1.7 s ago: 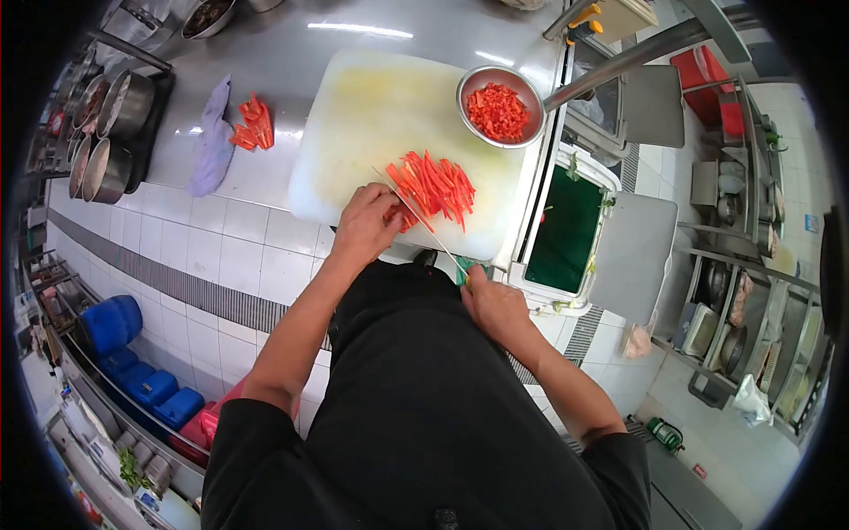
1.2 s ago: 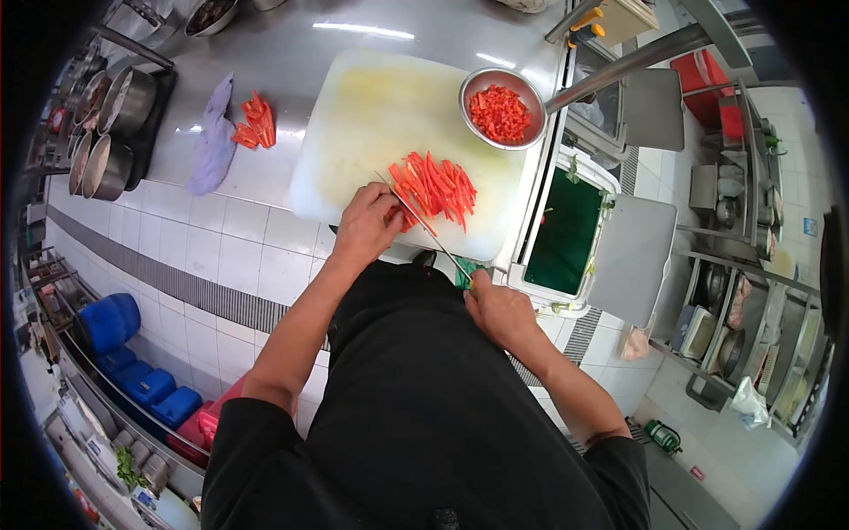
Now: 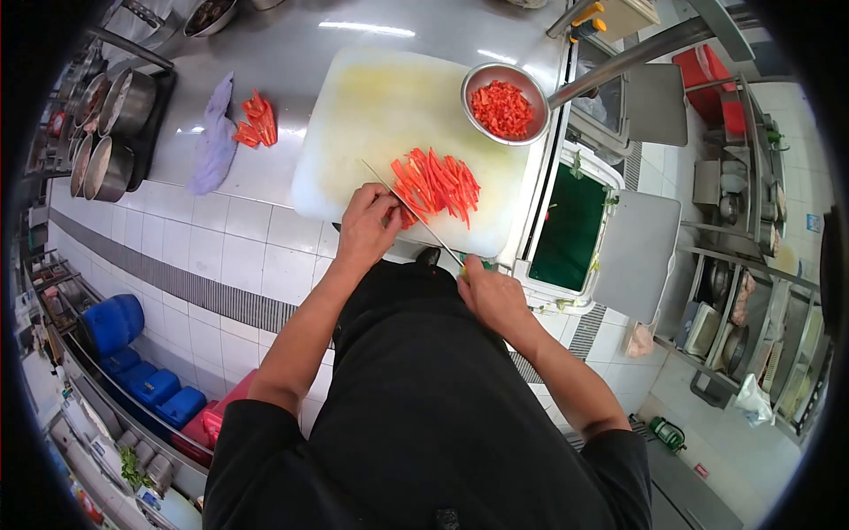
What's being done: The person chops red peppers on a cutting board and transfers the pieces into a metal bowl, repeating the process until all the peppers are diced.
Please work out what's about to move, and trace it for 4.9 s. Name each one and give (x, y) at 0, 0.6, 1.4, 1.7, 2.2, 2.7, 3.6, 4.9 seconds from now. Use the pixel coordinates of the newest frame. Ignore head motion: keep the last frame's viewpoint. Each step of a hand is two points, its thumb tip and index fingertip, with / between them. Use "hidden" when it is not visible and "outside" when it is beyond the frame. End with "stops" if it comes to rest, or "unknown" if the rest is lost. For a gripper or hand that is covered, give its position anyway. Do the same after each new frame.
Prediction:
kitchen knife with yellow handle: (430, 231) (419, 223) (410, 218) (434, 242) (422, 233) (404, 213) (421, 224) (546, 289)
bunch of cut red pepper: (434, 187) (432, 187) (431, 186) (430, 186) (431, 186) (431, 186) (438, 185) (431, 205)
left hand: (395, 211)/(394, 202) (393, 216)/(391, 207) (389, 224)/(389, 212) (389, 218)/(389, 206) (389, 219)/(388, 208) (391, 224)/(390, 215) (392, 220)/(394, 203) (418, 233)/(454, 194)
right hand: (462, 283)/(474, 273) (449, 270)/(462, 262) (443, 264)/(457, 254) (465, 294)/(478, 280) (455, 278)/(469, 268) (429, 255)/(442, 241) (455, 275)/(455, 244) (547, 354)/(555, 331)

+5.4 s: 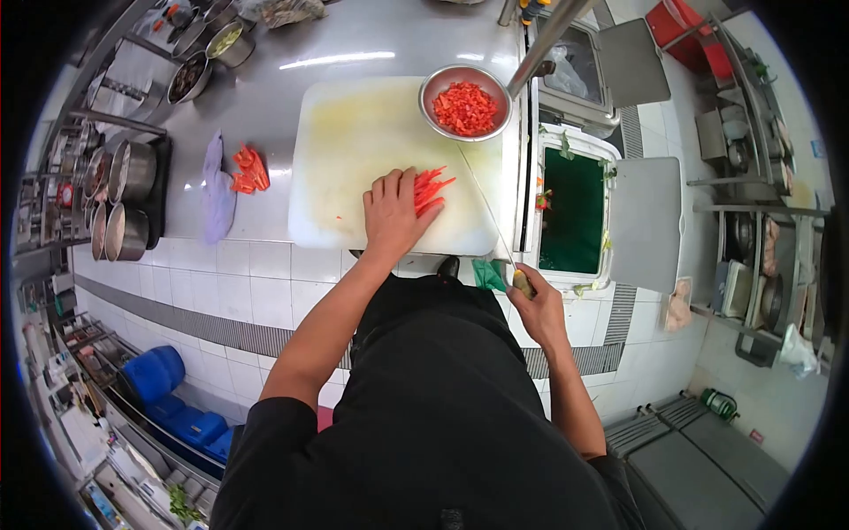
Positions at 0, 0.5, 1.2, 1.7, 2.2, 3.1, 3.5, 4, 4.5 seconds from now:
kitchen knife with yellow handle: (497, 228) (487, 221) (472, 227) (465, 236) (474, 244) (458, 214) (465, 236) (455, 217) (433, 202)
left hand: (437, 206)/(413, 171) (428, 216)/(407, 168) (428, 225)/(409, 171) (422, 215)/(411, 174) (426, 213)/(419, 182) (426, 210)/(421, 187) (427, 205)/(424, 191) stops
right hand: (510, 289)/(518, 266) (502, 278)/(511, 254) (490, 285)/(496, 260) (485, 287)/(492, 267) (499, 299)/(511, 284) (480, 261)/(492, 252) (493, 285)/(506, 277) (484, 264)/(498, 256) (461, 243)/(474, 236)

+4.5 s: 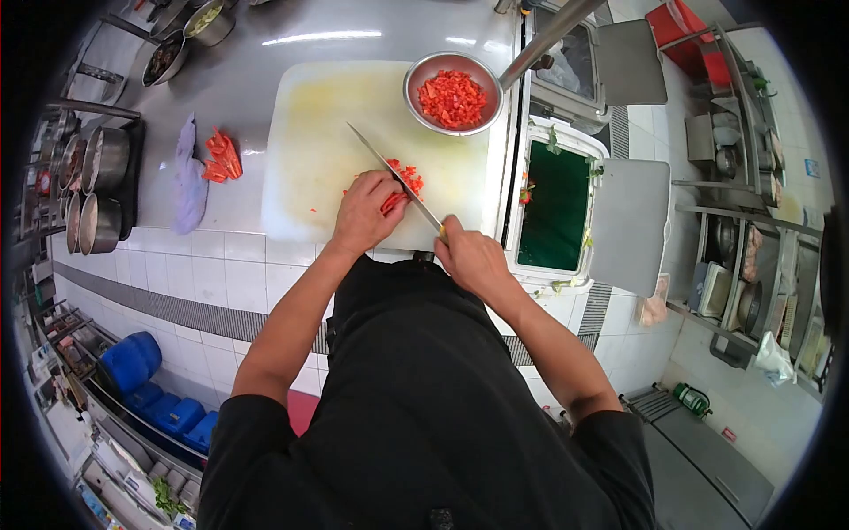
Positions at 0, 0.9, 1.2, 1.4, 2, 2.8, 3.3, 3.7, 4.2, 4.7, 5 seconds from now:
kitchen knife with yellow handle: (413, 197) (409, 195) (438, 242) (414, 214) (436, 242) (426, 236) (423, 236) (384, 196) (402, 217) (421, 239) (371, 191)
left hand: (402, 203)/(398, 190) (394, 207)/(386, 189) (392, 205)/(386, 189) (391, 203)/(386, 188) (391, 212)/(385, 192) (387, 211)/(383, 196) (380, 214)/(377, 198) (380, 213)/(376, 197) (379, 210)/(375, 197) (377, 216)/(373, 199) (372, 214)/(365, 197)
right hand: (441, 242)/(455, 234) (435, 242)/(450, 235) (470, 296)/(487, 286) (442, 259)/(456, 252) (469, 295)/(484, 281) (460, 287)/(474, 276) (463, 289)/(477, 278) (417, 239)/(429, 228) (433, 262)/(447, 252) (460, 292)/(475, 281) (404, 233)/(417, 220)

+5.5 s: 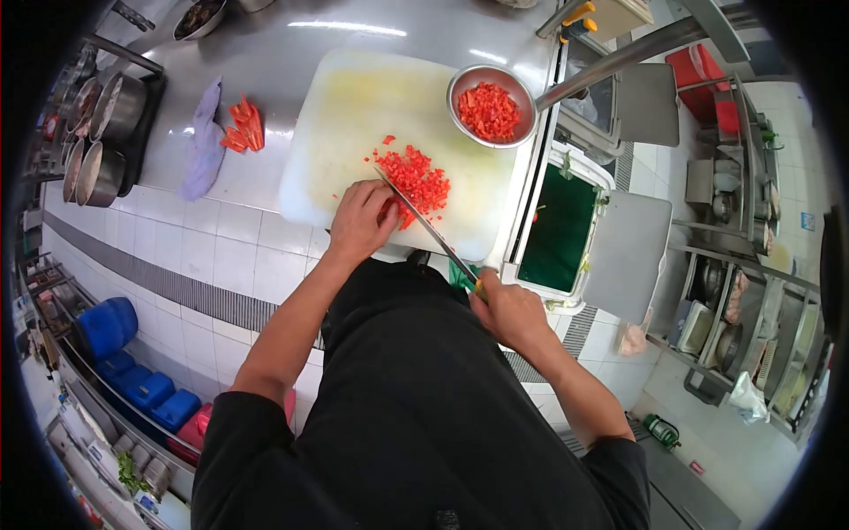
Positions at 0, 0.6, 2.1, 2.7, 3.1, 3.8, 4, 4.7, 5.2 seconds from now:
kitchen knife with yellow handle: (440, 242) (440, 244) (439, 248) (432, 240) (390, 200) (386, 199) (426, 248) (423, 249) (411, 240)
left hand: (392, 206)/(391, 191) (392, 207)/(390, 196) (393, 219)/(389, 201) (387, 219)/(383, 204) (386, 219)/(382, 205) (379, 223)/(374, 207) (378, 222)/(375, 208) (377, 218)/(374, 210) (373, 222)/(368, 213)
right hand: (473, 298)/(488, 288) (473, 297)/(487, 283) (475, 301)/(489, 289) (466, 291)/(480, 278) (423, 243)/(435, 230) (423, 248)/(435, 234) (463, 296)/(475, 283) (457, 295)/(470, 283) (450, 289)/(463, 273)

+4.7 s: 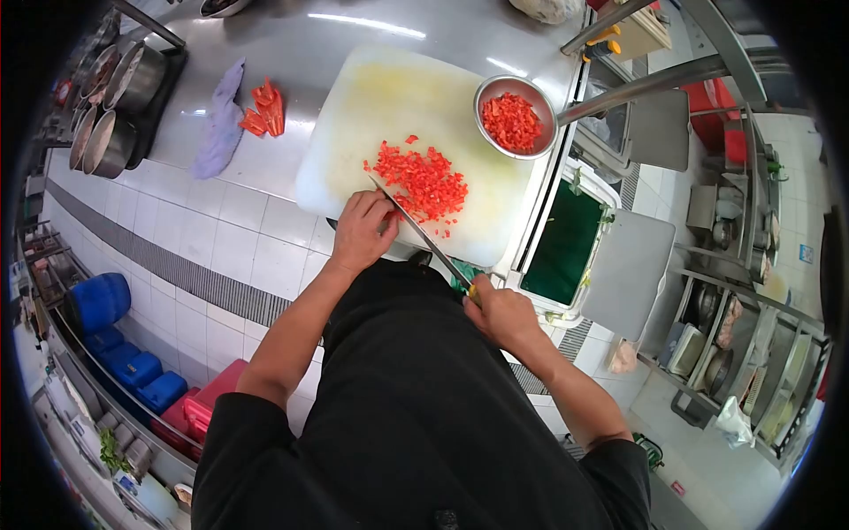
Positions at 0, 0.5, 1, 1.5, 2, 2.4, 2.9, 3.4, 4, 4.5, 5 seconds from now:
kitchen knife with yellow handle: (436, 250) (426, 240) (406, 215) (392, 210) (382, 210) (404, 237) (433, 229) (407, 210) (458, 196) (433, 190) (521, 236)
left hand: (393, 216)/(392, 207) (389, 219)/(385, 210) (383, 221)/(381, 213) (382, 222)/(379, 215) (380, 223)/(379, 216) (375, 222)/(373, 218) (370, 192)/(368, 185) (366, 187)/(362, 173) (408, 185)/(401, 151) (482, 231)/(501, 218) (381, 167)/(375, 147)
right hand: (467, 299)/(480, 288) (462, 292)/(475, 277) (439, 262)/(453, 250) (421, 252)/(434, 240) (414, 250)/(427, 237) (438, 283)/(451, 271) (461, 282)/(474, 268) (435, 255)/(447, 242) (490, 243)/(498, 223) (493, 264)/(513, 240) (536, 294)/(549, 269)

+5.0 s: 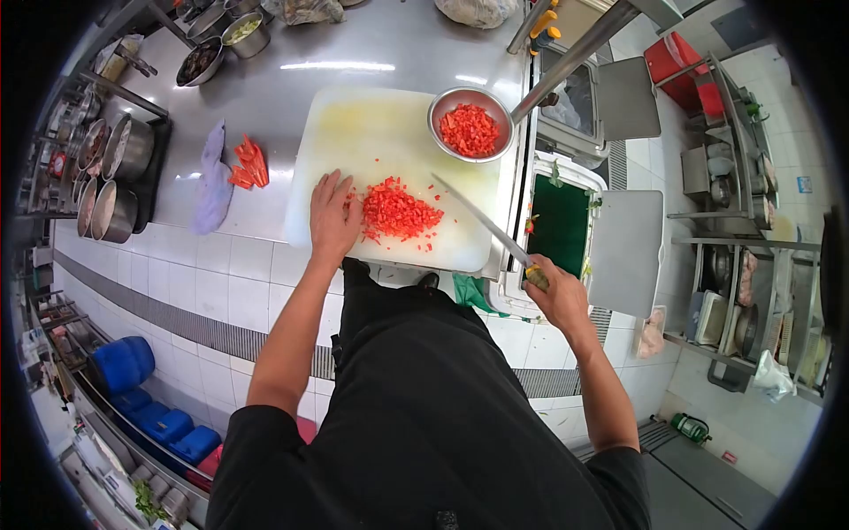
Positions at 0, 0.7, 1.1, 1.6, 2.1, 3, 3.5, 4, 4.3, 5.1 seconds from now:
kitchen knife with yellow handle: (499, 235) (469, 233) (434, 237) (460, 253) (413, 252) (514, 184) (449, 244) (433, 273) (429, 258) (520, 196)
bunch of cut red pepper: (397, 212) (402, 219) (401, 224) (404, 217) (392, 200) (400, 213) (396, 217) (399, 237) (402, 219) (489, 123)
left hand: (357, 197)/(349, 181) (377, 195)/(370, 176) (410, 242)/(381, 195) (416, 222)/(380, 186) (400, 187)/(395, 179) (404, 101)/(409, 102) (370, 214)/(384, 188) (391, 244)/(389, 220) (391, 224)/(391, 207) (516, 199)/(526, 167)
right hand: (526, 288)/(533, 261) (495, 284)/(494, 260) (462, 289)/(467, 263) (471, 290)/(469, 289) (417, 276)/(418, 276) (523, 222)/(520, 228) (471, 276)/(469, 279) (456, 303)/(459, 309) (449, 291)/(451, 297) (527, 214)/(521, 227)

